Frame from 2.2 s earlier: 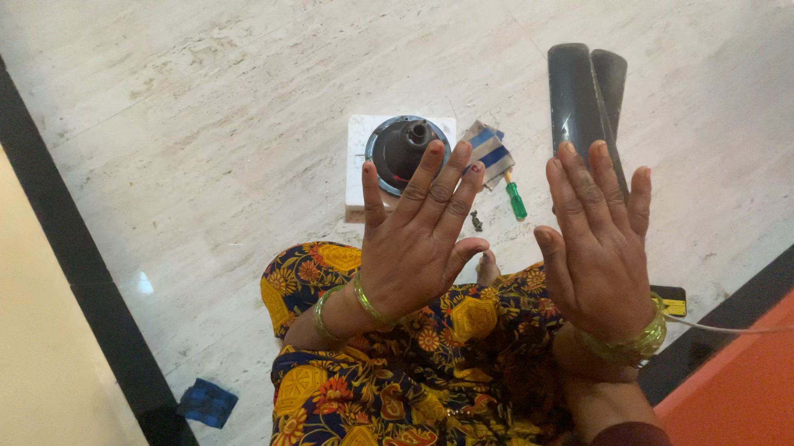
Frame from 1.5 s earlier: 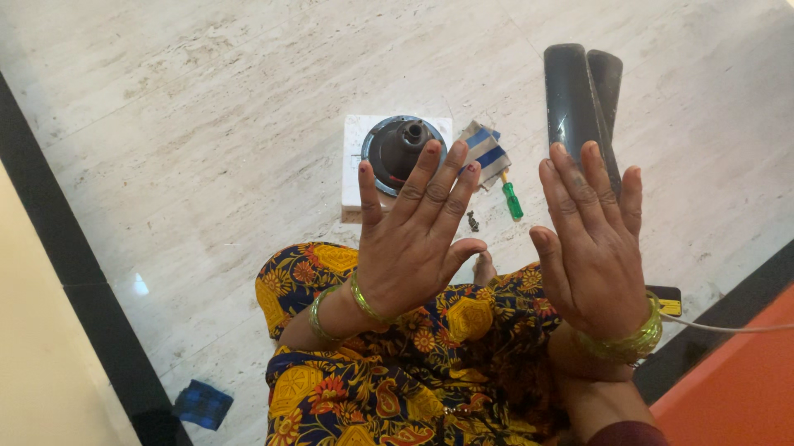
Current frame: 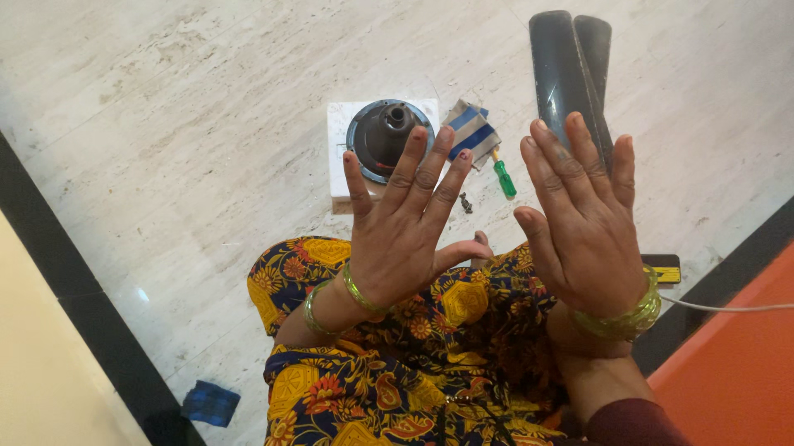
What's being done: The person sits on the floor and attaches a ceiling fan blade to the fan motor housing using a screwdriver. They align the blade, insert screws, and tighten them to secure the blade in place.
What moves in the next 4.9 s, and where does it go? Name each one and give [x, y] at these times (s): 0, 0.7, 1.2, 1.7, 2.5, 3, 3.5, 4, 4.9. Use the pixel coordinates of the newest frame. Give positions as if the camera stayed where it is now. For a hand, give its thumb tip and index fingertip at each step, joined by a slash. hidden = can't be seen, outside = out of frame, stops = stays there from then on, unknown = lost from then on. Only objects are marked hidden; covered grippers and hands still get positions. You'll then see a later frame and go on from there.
small dark screw: hidden hidden hidden hidden hidden hidden hidden [438, 177] [417, 205]
left hand: [494, 254]/[464, 151] [407, 230]/[388, 195] [409, 255]/[400, 241] [411, 246]/[399, 229] [409, 236]/[401, 228] [409, 229]/[402, 219] [411, 221]/[405, 212] [409, 211]/[404, 200] [422, 211]/[424, 200]
right hand: [522, 205]/[530, 140] [498, 165]/[504, 101] [457, 185]/[460, 170] [446, 210]/[462, 190] [451, 205]/[459, 194] [455, 195]/[464, 192] [481, 166]/[476, 161] [441, 176]/[439, 174] [422, 207]/[428, 200]

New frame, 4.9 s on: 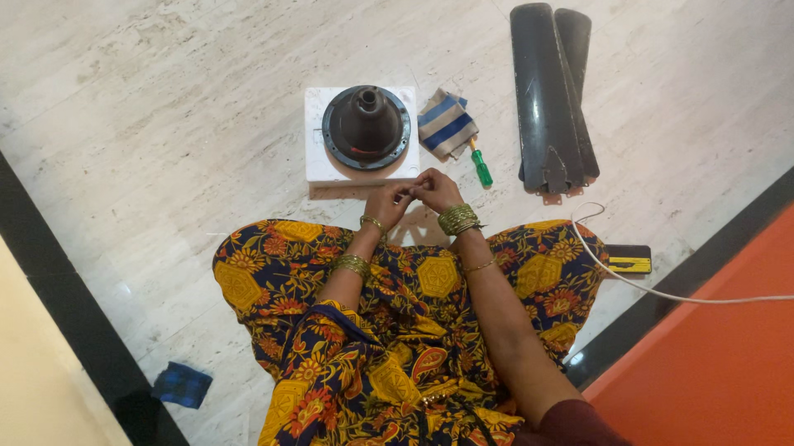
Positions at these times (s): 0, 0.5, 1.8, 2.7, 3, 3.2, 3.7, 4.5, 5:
small dark screw: [408, 190] [419, 180] [398, 158] [396, 153] [397, 153] [409, 149] hidden hidden hidden
left hand: [413, 195]/[415, 185] [411, 190]/[410, 186] [388, 174]/[386, 166] [392, 173]/[391, 163] [392, 174]/[390, 164] [391, 173]/[390, 164] [395, 174]/[393, 168] [401, 180]/[401, 174] [400, 180]/[401, 174]
right hand: [413, 192]/[420, 185] [421, 177]/[418, 173] [401, 158]/[404, 152] [399, 156]/[404, 144] [398, 153]/[403, 148] [410, 153]/[413, 147] [434, 184]/[432, 183] [528, 170]/[583, 155] [533, 180]/[559, 176]

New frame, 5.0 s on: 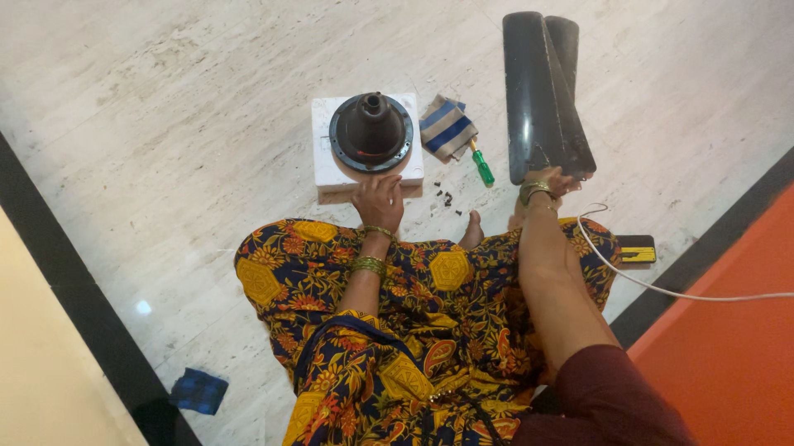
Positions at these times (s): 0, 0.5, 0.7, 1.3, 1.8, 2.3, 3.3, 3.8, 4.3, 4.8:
dark fan blade with gold ornament: [532, 99] [529, 88] [520, 73] [386, 69] [310, 65] [520, 88] [498, 113] [508, 108] [503, 113] [512, 111]
left hand: [398, 185]/[398, 179] [399, 187]/[400, 181] [405, 190]/[404, 185] [400, 188]/[390, 162] [393, 183]/[390, 171] [419, 200]/[414, 176] [398, 188]/[400, 177] [422, 208]/[415, 179] [418, 197]/[419, 175] [420, 197]/[415, 177]
right hand: [529, 179]/[554, 174] [543, 141]/[545, 145] [531, 137]/[531, 139] [439, 169]/[439, 161] [424, 175]/[444, 139] [444, 166]/[442, 158] [446, 166]/[442, 160] [454, 165]/[449, 159] stops

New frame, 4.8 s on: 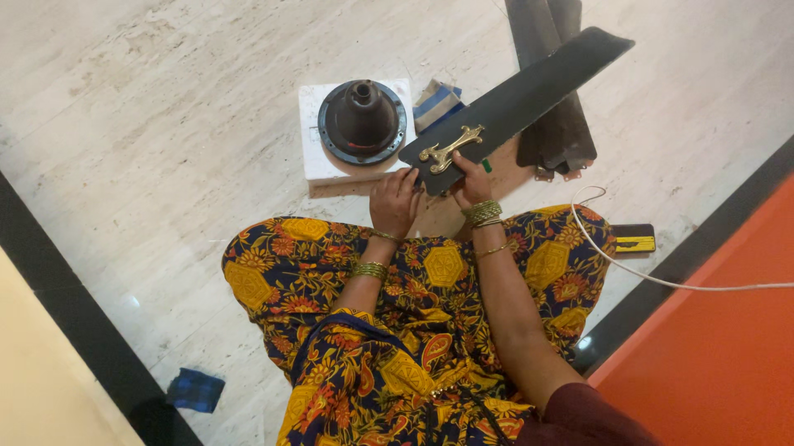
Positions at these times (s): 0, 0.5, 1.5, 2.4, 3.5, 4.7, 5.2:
dark fan blade with gold ornament: [516, 105] [502, 113] [532, 128] [532, 148] [533, 149] [535, 153] [528, 169]
left hand: [419, 191]/[414, 170] [393, 176]/[392, 165] [384, 173]/[385, 167] [400, 181]/[392, 157] [333, 147]/[318, 129] [358, 164]/[347, 146] [391, 172]/[390, 152]
right hand: [457, 154]/[450, 150] [476, 148]/[488, 146] [479, 149]/[495, 140] [464, 158]/[476, 159] [463, 157]/[473, 160] [462, 164]/[477, 167] [457, 171]/[474, 169]

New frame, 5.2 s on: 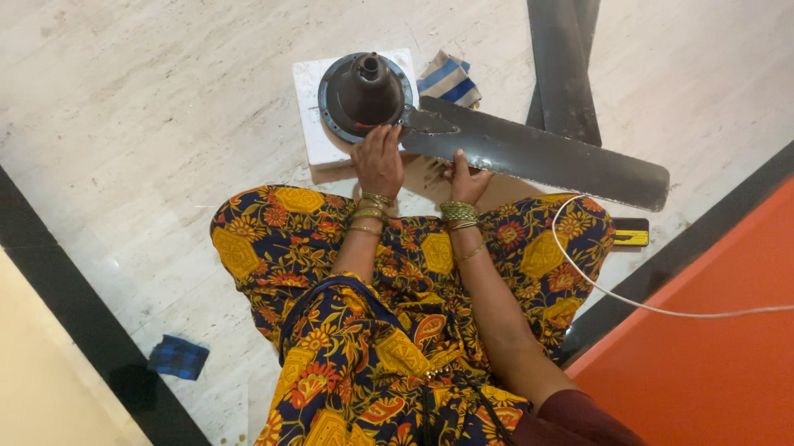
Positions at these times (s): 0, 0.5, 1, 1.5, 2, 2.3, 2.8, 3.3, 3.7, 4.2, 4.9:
dark fan blade with gold ornament: [533, 154] [548, 162] [536, 167] [534, 168] [535, 166] [538, 166] [541, 168] stops
small dark screw: hidden hidden hidden hidden [411, 192] [430, 136] [421, 110] [409, 108] stops
left hand: [395, 147]/[396, 125] [414, 153]/[413, 125] [410, 144]/[415, 121] [410, 148]/[414, 124] [409, 151]/[414, 124] [413, 154]/[416, 125] [414, 154]/[417, 129] [415, 152]/[413, 138] stops
right hand: [461, 152]/[477, 151] [453, 152]/[467, 154] [444, 180]/[454, 161] [433, 165]/[439, 156] [413, 193]/[414, 187] [437, 142]/[436, 133] [426, 112]/[426, 105] [411, 104]/[411, 102] [411, 112]/[412, 110] [409, 104]/[409, 103] [408, 101]/[415, 100]

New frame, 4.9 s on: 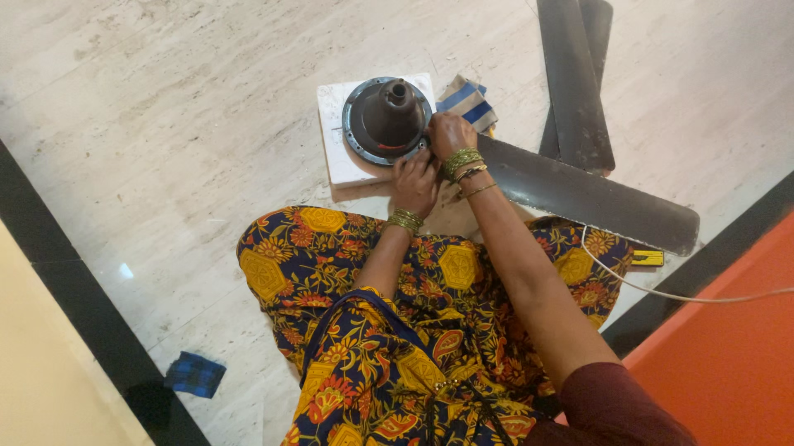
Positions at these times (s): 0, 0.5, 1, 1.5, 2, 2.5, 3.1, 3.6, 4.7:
left hand: [434, 178]/[435, 160] [435, 177]/[434, 163] [436, 177]/[436, 160] [435, 173]/[434, 159] [435, 173]/[438, 160] [435, 175]/[434, 164] [435, 172]/[440, 156] [436, 174]/[440, 155] [434, 173]/[446, 147]
right hand: [428, 127]/[435, 126] [430, 127]/[433, 125] [431, 130]/[431, 128] [428, 127]/[431, 127] [427, 127]/[433, 125] [428, 128]/[429, 126] [426, 132]/[430, 123] [429, 131]/[430, 129] [453, 186]/[446, 182]

